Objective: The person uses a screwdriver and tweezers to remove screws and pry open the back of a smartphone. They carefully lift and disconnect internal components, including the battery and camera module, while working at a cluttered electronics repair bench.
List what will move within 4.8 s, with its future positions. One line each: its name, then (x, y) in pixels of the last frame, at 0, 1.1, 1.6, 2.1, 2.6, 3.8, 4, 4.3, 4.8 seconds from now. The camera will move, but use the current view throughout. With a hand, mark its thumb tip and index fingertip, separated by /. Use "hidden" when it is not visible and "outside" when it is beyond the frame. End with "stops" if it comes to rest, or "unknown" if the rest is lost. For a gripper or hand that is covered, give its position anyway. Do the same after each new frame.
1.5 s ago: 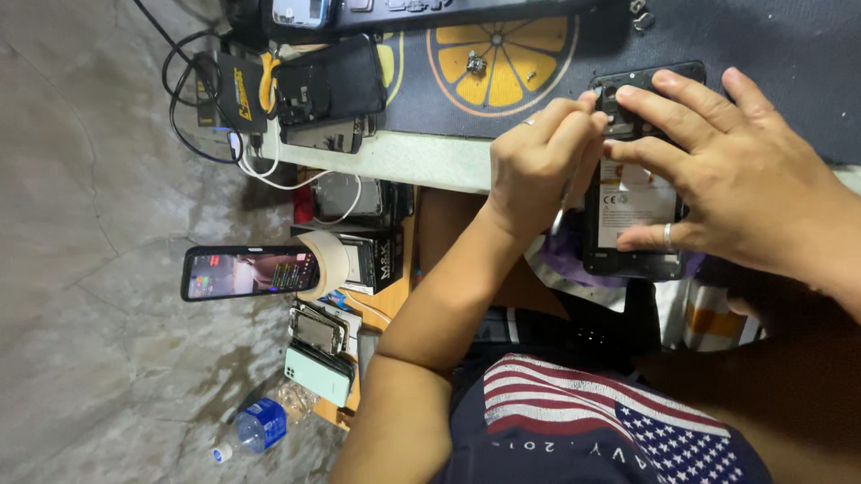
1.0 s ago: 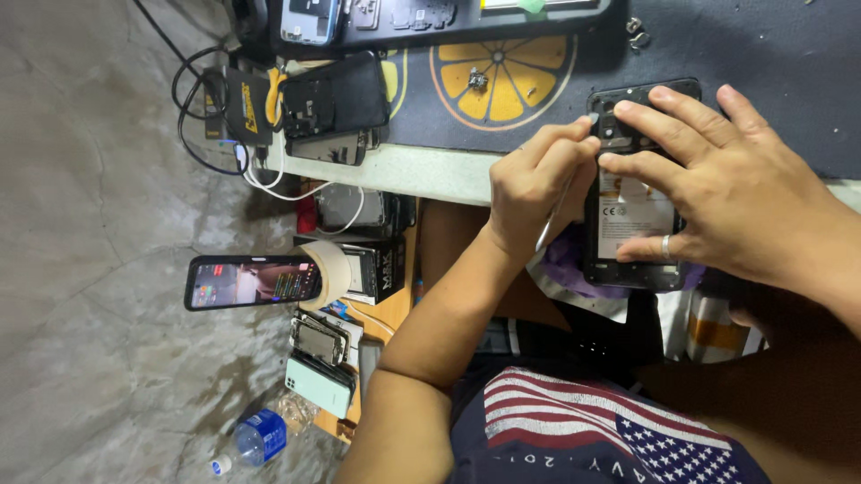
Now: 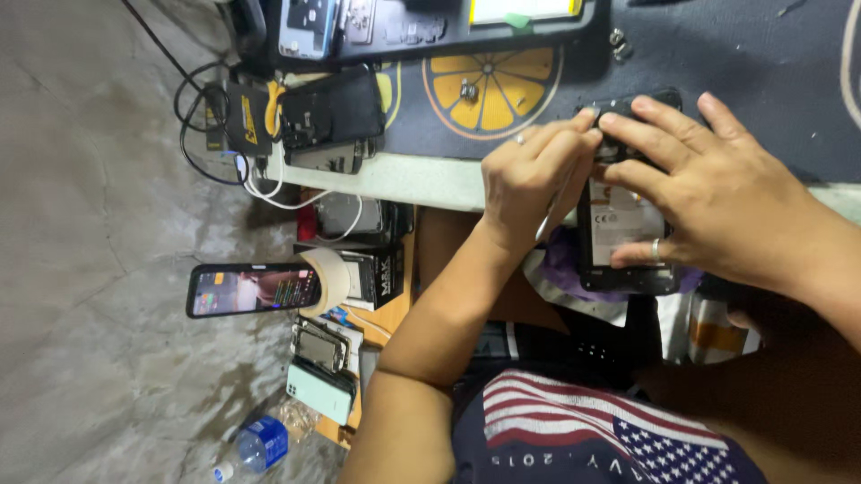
black smartphone with exposed battery: (628, 194) (630, 192) (630, 204) (631, 193) (630, 193) (633, 187) (632, 188) (670, 183) (700, 169)
thin metal pry tool: (565, 180) (566, 181) (525, 171) (508, 171) (537, 183) (542, 182) (541, 182) (517, 161) (516, 221)
left hand: (594, 137)/(592, 133) (598, 130)/(596, 107) (562, 133)/(561, 124) (549, 141)/(540, 130) (584, 153)/(578, 144) (581, 156)/(575, 146) (582, 156)/(576, 146) (565, 139)/(552, 123) (566, 193)/(559, 173)
right hand: (616, 259)/(615, 165) (621, 256)/(619, 159) (615, 248)/(606, 159) (573, 106)/(587, 100) (652, 137)/(673, 131) (593, 255)/(607, 183) (587, 264)/(603, 184) (644, 269)/(610, 178) (708, 255)/(640, 177)

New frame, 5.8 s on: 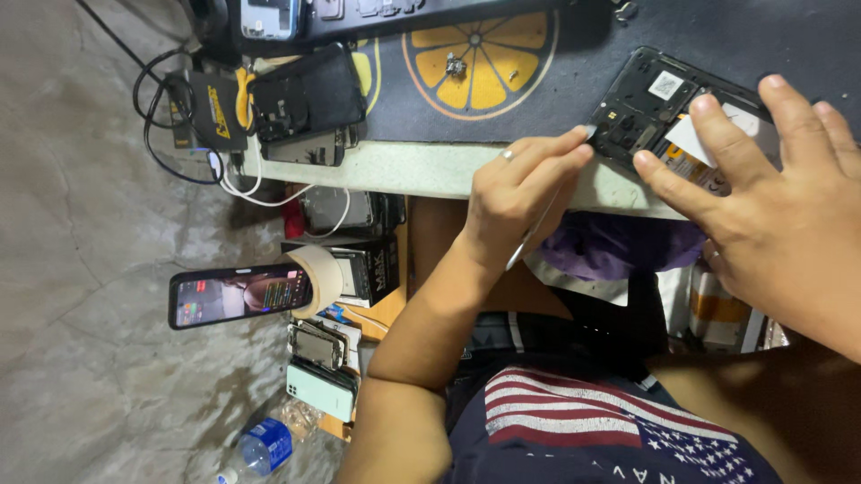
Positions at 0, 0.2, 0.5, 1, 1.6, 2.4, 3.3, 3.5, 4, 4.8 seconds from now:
black smartphone with exposed battery: (710, 142) (712, 140) (708, 143) (709, 137) (718, 141) (704, 165) (673, 164) (672, 164) (675, 160) (677, 155)
thin metal pry tool: (549, 202) (556, 183) (554, 183) (546, 188) (565, 164) (585, 194) (489, 159) (488, 158) (495, 146) (492, 148)
left hand: (573, 161)/(582, 147) (580, 152)/(584, 138) (578, 155)/(582, 141) (583, 144)/(585, 134) (599, 122)/(602, 110) (608, 147)/(615, 131) (529, 127)/(526, 124) (528, 126)/(526, 122) (537, 118)/(529, 104) (534, 121)/(524, 107)
right hand: (714, 235)/(645, 161) (714, 236)/(646, 161) (709, 244)/(645, 164) (715, 233)/(644, 158) (714, 232)/(642, 159) (709, 231)/(639, 185) (701, 247)/(638, 176) (704, 251)/(636, 181) (691, 234)/(626, 152) (675, 219)/(649, 127)

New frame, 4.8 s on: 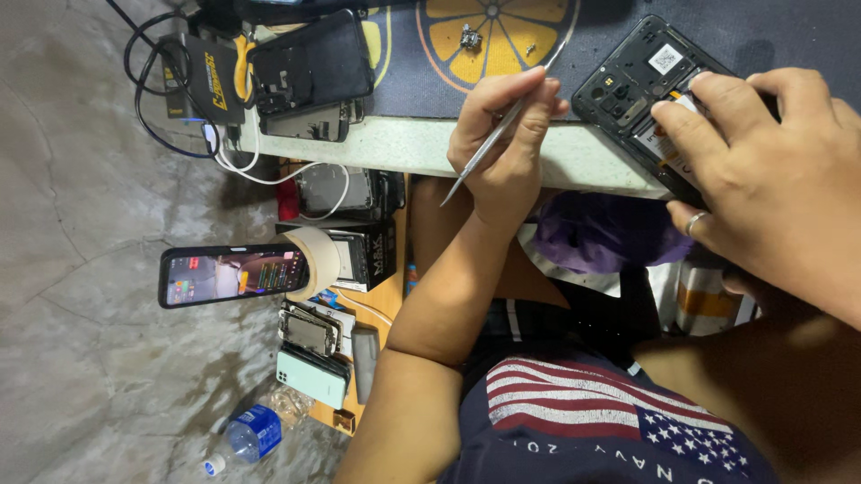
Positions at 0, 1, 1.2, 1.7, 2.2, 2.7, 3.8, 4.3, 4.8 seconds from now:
thin metal pry tool: (504, 122) (590, 177) (591, 173) (587, 173) (586, 177) (581, 179) (575, 191) (571, 187) (588, 184)
left hand: (550, 95)/(540, 80) (625, 139)/(628, 126) (630, 132)/(630, 124) (633, 134)/(630, 121) (630, 131)/(627, 123) (626, 136)/(623, 129) (614, 146)/(611, 144) (620, 144)/(615, 141) (622, 139)/(616, 143)

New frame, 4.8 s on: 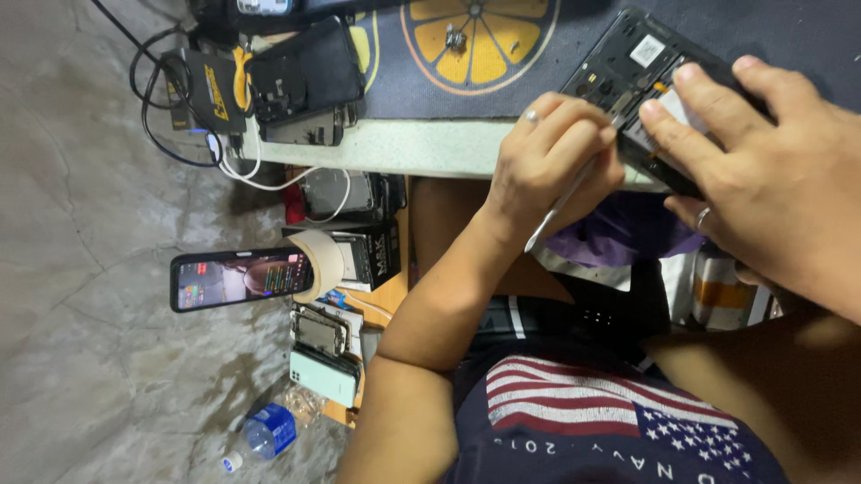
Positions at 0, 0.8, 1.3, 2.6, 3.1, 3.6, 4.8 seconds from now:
black smartphone with exposed battery: (679, 120) (678, 123) (675, 126) (665, 130) (671, 135) (659, 115) (672, 127)
thin metal pry tool: (574, 184) (576, 188) (587, 175) (538, 180) (502, 159) (516, 151) (532, 151)
left hand: (606, 138)/(599, 143) (614, 137)/(609, 136) (618, 135)/(613, 131) (566, 138)/(560, 136) (537, 129)/(535, 112) (571, 152)/(549, 108) (579, 135)/(570, 98)
right hand: (680, 194)/(649, 108) (683, 199)/(653, 110) (681, 198)/(651, 106) (627, 162)/(646, 66) (596, 108)/(638, 10) (727, 46)/(705, 5) (737, 52)/(745, 9)

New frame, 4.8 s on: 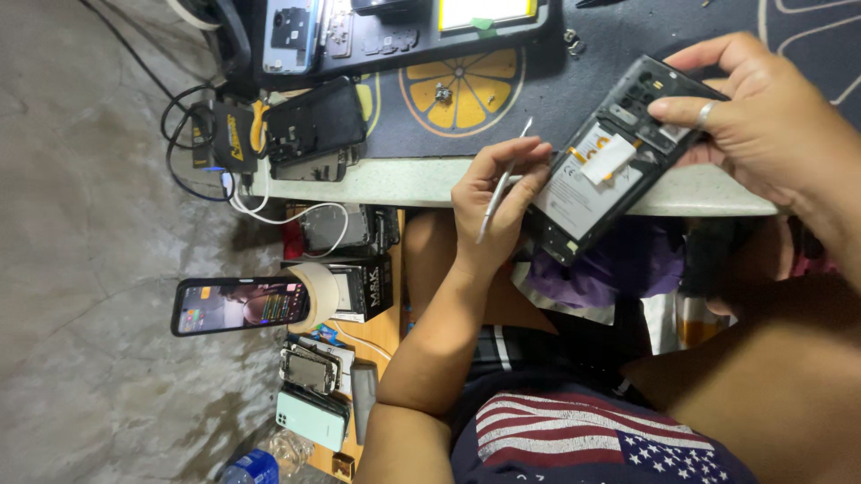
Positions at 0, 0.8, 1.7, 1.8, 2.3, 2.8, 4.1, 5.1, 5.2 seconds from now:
black smartphone with exposed battery: (618, 161) (630, 165) stops
thin metal pry tool: (503, 181) (595, 184) (599, 181) (602, 177) (602, 175) (597, 190) (608, 161) (611, 150) (613, 150)
left hand: (541, 168)/(532, 138) (620, 161)/(621, 141) (630, 158)/(626, 142) (632, 160)/(626, 144) (632, 161)/(623, 144) (633, 153)/(627, 141) (634, 135)/(629, 126) (643, 121)/(636, 112) (645, 122)/(637, 113)
right hand: (661, 103)/(664, 71) (669, 94)/(659, 72) (670, 100)/(661, 75) (670, 101)/(661, 74) (670, 99)/(661, 74) (671, 98)/(662, 72) (676, 87)/(667, 64) (690, 109)/(671, 67) (690, 108)/(671, 65)

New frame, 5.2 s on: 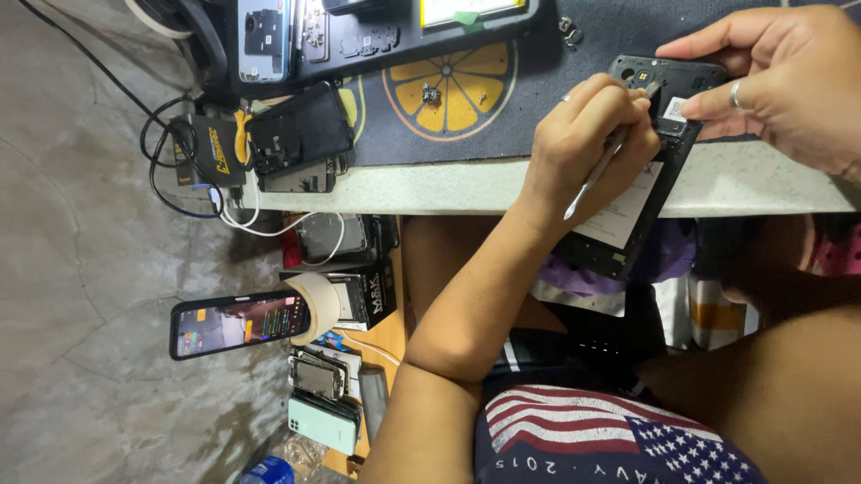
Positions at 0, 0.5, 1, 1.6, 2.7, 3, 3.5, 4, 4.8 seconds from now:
thin metal pry tool: (611, 152) (617, 136) (606, 159) (611, 143) (613, 135) (591, 139) (605, 126) (607, 131) (601, 126)
left hand: (642, 121)/(633, 114) (651, 107)/(641, 105) (646, 108)/(639, 106) (648, 102)/(638, 103) (651, 104)/(640, 96) (641, 88)/(623, 89) (630, 81)/(618, 70) (636, 84)/(627, 74) (630, 79)/(621, 69)
right hand: (691, 101)/(668, 57) (687, 102)/(667, 58) (690, 103)/(669, 55) (684, 105)/(669, 59) (688, 110)/(669, 62) (668, 86)/(659, 57) (657, 71)/(674, 72) (680, 60)/(678, 47) (681, 192)/(685, 164)

